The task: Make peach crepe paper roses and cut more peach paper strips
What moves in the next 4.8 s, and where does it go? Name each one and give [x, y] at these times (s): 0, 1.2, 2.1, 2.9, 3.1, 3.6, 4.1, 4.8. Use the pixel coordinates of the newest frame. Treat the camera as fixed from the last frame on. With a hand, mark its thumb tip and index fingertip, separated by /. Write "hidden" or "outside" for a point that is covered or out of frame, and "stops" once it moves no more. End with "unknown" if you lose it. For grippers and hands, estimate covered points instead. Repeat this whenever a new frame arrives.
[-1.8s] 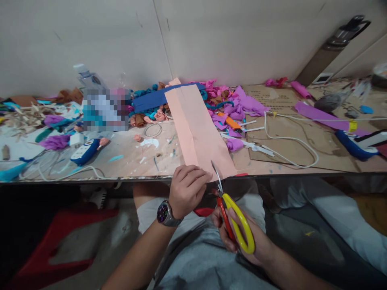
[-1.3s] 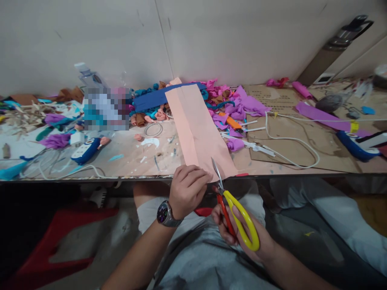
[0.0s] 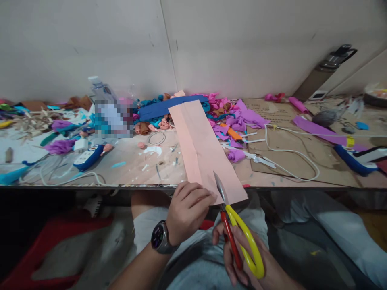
long peach crepe paper sheet: [204, 150] [203, 151] [202, 155] [201, 156] [202, 155] [201, 155] [202, 157] [200, 162]
left hand: [208, 202]/[216, 198] [205, 203]/[213, 198] [199, 192]/[209, 181] [199, 194]/[207, 183] [199, 196]/[208, 183] [209, 215]/[210, 184] [201, 203]/[210, 186] [200, 206]/[209, 189]
right hand: [233, 223]/[216, 225] [230, 222]/[216, 209] [228, 223]/[216, 211] [224, 227]/[217, 210] stops

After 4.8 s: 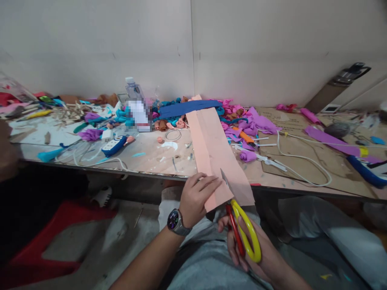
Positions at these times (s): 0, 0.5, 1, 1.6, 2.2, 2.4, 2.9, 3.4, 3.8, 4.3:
long peach crepe paper sheet: [216, 155] [216, 158] [215, 159] [216, 160] [216, 161] [216, 162] [216, 161] [216, 162] [216, 162] [219, 169]
left hand: [213, 195]/[222, 181] [215, 197]/[225, 184] [217, 198]/[226, 186] [216, 198]/[225, 189] [215, 198]/[224, 190] [214, 198]/[224, 189] [214, 198]/[224, 190] [214, 199]/[224, 190] [214, 196]/[223, 186] [218, 201]/[229, 192]
right hand: [237, 216]/[222, 217] [239, 213]/[226, 223] [241, 210]/[224, 223] [239, 208]/[224, 226] [233, 212]/[222, 211] [232, 212]/[223, 211] [230, 214]/[224, 205] [228, 215]/[222, 208] [227, 215]/[222, 209] [240, 219]/[229, 227]

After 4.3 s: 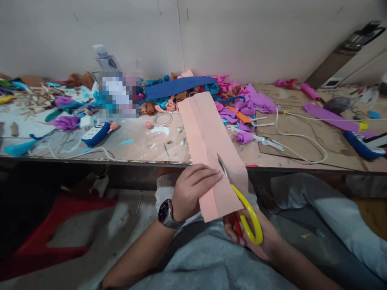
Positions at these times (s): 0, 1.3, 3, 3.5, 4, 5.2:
scissors with yellow and red handles: [236, 196] [231, 191] hidden [231, 190] [231, 188] hidden
long peach crepe paper sheet: [213, 153] [213, 159] [219, 175] [215, 176] stops
left hand: [213, 186]/[224, 176] [213, 198]/[223, 184] [219, 207]/[232, 193] [212, 205]/[220, 190] [213, 194]/[222, 183] [208, 188]/[220, 180]
right hand: [236, 202]/[225, 209] [226, 196]/[216, 184] unknown

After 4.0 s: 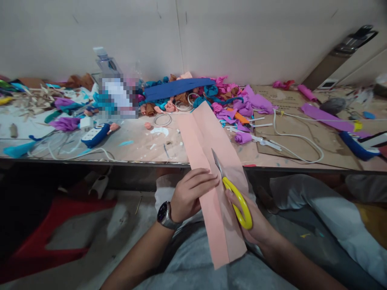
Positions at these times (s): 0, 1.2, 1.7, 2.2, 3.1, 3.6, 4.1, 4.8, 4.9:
scissors with yellow and red handles: [230, 188] hidden [228, 192] [234, 195] [230, 192] [229, 192] [234, 197] [231, 192] [230, 191]
long peach crepe paper sheet: [215, 176] [213, 177] [214, 177] [217, 181] [212, 181] [212, 181] [213, 181] [213, 185] [212, 185]
left hand: [212, 194]/[221, 183] [207, 188]/[219, 180] [209, 177]/[218, 166] [213, 189]/[224, 177] [211, 196]/[221, 185] [213, 198]/[221, 185] [213, 196]/[220, 179] [210, 214]/[223, 197] [210, 214]/[223, 198]

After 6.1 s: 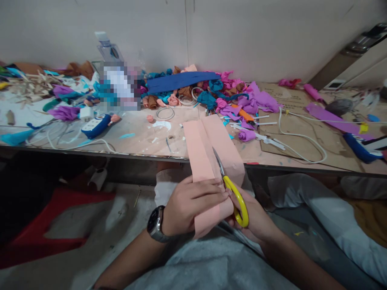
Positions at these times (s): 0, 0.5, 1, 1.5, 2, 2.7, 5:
long peach crepe paper sheet: [215, 179] [214, 179] [218, 181] [222, 187] [220, 189] [218, 189] [222, 201]
left hand: [217, 208]/[230, 197] [212, 200]/[221, 179] [211, 179]/[220, 170] [214, 190]/[224, 181] [213, 192]/[223, 183] [209, 176]/[218, 167] [214, 188]/[223, 180]

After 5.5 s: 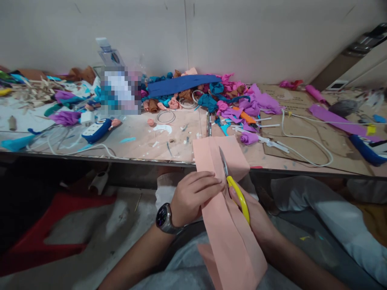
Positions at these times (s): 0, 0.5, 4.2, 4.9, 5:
long peach crepe paper sheet: [225, 209] [222, 210] [215, 216] [210, 222] [209, 223]
left hand: [217, 195]/[226, 187] [213, 189]/[222, 177] [211, 192]/[224, 183] [185, 188]/[186, 178] [181, 183]/[192, 179]
right hand: [228, 189]/[222, 178] [225, 189]/[220, 178] [229, 182]/[224, 187] stops

